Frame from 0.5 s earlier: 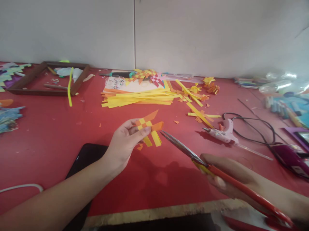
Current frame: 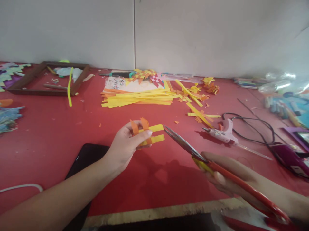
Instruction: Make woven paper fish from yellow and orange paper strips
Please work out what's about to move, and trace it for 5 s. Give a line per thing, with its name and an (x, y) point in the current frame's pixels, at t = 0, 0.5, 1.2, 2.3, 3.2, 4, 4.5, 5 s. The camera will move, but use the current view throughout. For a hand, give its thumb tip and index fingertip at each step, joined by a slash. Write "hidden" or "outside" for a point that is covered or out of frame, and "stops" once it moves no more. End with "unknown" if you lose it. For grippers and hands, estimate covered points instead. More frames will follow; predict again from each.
yellow and orange woven paper fish: (144, 133) (142, 133) (138, 125) (141, 98) (142, 104) (148, 104) (151, 111) (153, 116)
scissors with red and yellow handles: hidden hidden (177, 142) (185, 135) (190, 130) (191, 136) (188, 141) (191, 145)
left hand: (152, 130)/(145, 128) (151, 128)/(141, 130) (145, 123)/(136, 119) (152, 96)/(142, 86) (148, 99)/(143, 98) (163, 98)/(147, 103) (168, 106)/(150, 110) (169, 116)/(151, 115)

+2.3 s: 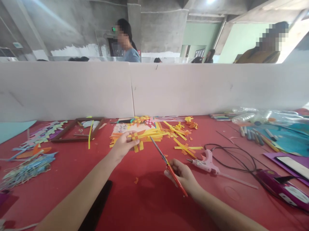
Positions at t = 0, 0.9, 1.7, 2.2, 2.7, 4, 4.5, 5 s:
yellow and orange woven paper fish: (136, 141) (136, 144) (139, 145) (140, 149) (142, 152) stops
scissors with red and yellow handles: (168, 166) (172, 161) (172, 166) (169, 170) (170, 172) hidden (170, 171) (170, 171)
left hand: (141, 140)/(136, 133) (140, 141)/(137, 140) (146, 141)/(139, 144) (149, 145)/(140, 149) (151, 151)/(141, 152) (150, 147)/(143, 146) (152, 150)/(146, 146) (152, 148)/(145, 143)
right hand: (162, 173)/(171, 173) (171, 171)/(173, 175) (166, 172)/(173, 177) (171, 178)/(169, 186) (167, 180)/(171, 187) unknown

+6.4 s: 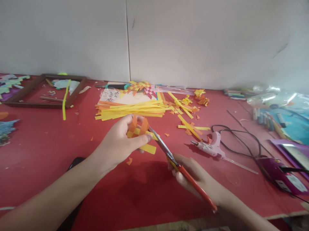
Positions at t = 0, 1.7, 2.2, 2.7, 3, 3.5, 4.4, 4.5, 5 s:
yellow and orange woven paper fish: (140, 133) (140, 130) (141, 129) (133, 120) (138, 123) (139, 125) stops
left hand: (154, 133)/(145, 123) (153, 129)/(144, 127) (144, 122)/(143, 118) (147, 124)/(136, 112) (152, 130)/(141, 110) (153, 130)/(141, 115) (150, 133)/(133, 109) stops

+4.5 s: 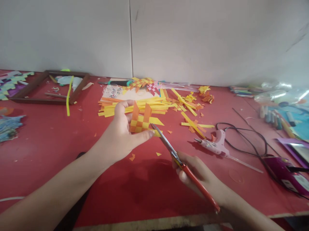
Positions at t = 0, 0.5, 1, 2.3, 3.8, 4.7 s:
yellow and orange woven paper fish: (143, 122) (143, 122) (143, 121) (124, 110) (126, 120) (125, 119)
scissors with red and yellow handles: (178, 159) (178, 160) (179, 160) (185, 165) (187, 174) (187, 174)
bunch of small yellow and orange paper scraps: hidden hidden hidden (149, 138) (147, 140) (154, 135)
left hand: (153, 130)/(135, 105) (153, 130)/(136, 106) (155, 131)/(136, 105) (132, 110)/(123, 102) (129, 120)/(123, 116) (130, 120)/(123, 117)
right hand: (174, 170)/(183, 175) (173, 170)/(183, 174) (173, 171)/(184, 175) (187, 174)/(188, 172) (153, 148)/(144, 141) (164, 136)/(152, 130)

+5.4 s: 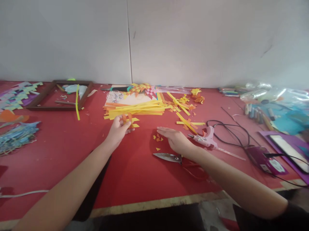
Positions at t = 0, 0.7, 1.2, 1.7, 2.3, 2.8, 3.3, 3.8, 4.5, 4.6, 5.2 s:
yellow and orange woven paper fish: (128, 121) (129, 121) (129, 120) (129, 120) (122, 112) (131, 110) (142, 123) (142, 125) (136, 123) (129, 120) (138, 116)
clear flower-shaped box of googly eyes: (115, 98) (115, 98) (115, 98) (115, 98) (115, 98) (115, 98) (115, 98) (114, 97) (130, 99) (143, 109) (151, 141)
bunch of small yellow and orange paper scraps: (158, 139) (156, 141) (156, 146) (157, 146) (158, 139) hidden hidden hidden hidden hidden hidden
left hand: (132, 121)/(126, 119) (132, 121)/(126, 118) (132, 121)/(126, 118) (131, 121)/(127, 118) (127, 114)/(121, 112) (136, 109)/(129, 108) (145, 124)/(140, 119) (144, 126)/(141, 122) (134, 120)/(132, 118) (130, 118)/(128, 118) (136, 120)/(137, 116)
right hand: (171, 139)/(155, 133) (160, 145)/(155, 144) (157, 147)/(151, 147) (155, 151)/(157, 153) (158, 141)/(156, 141) (185, 104)/(186, 101) (184, 106)/(182, 103) (121, 101)/(120, 98) (143, 101)/(139, 103) (156, 112)/(151, 113) (168, 138)/(163, 135)

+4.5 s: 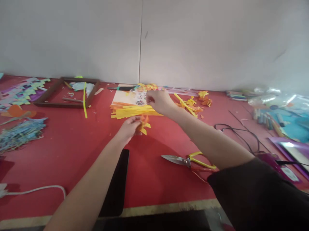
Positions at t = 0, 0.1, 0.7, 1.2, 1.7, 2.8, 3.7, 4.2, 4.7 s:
yellow and orange woven paper fish: (143, 124) (136, 120) (149, 117) (150, 127) (147, 123) (145, 122) (143, 121) stops
clear flower-shaped box of googly eyes: (140, 99) (153, 109) (159, 143) stops
left hand: (142, 121)/(140, 118) (138, 118)/(136, 118) (146, 120)/(147, 117) (150, 127)/(147, 121) (147, 121)/(144, 120) (146, 121)/(143, 119) (143, 120)/(140, 119) (143, 120)/(141, 119) (140, 121)/(139, 119)
right hand: (152, 102)/(148, 103) (165, 113)/(160, 114) (178, 140)/(172, 137) (169, 135)/(169, 140) (160, 139)/(164, 144) (161, 140)/(164, 144) (174, 130)/(173, 134) (160, 132)/(157, 134) (161, 131)/(162, 136)

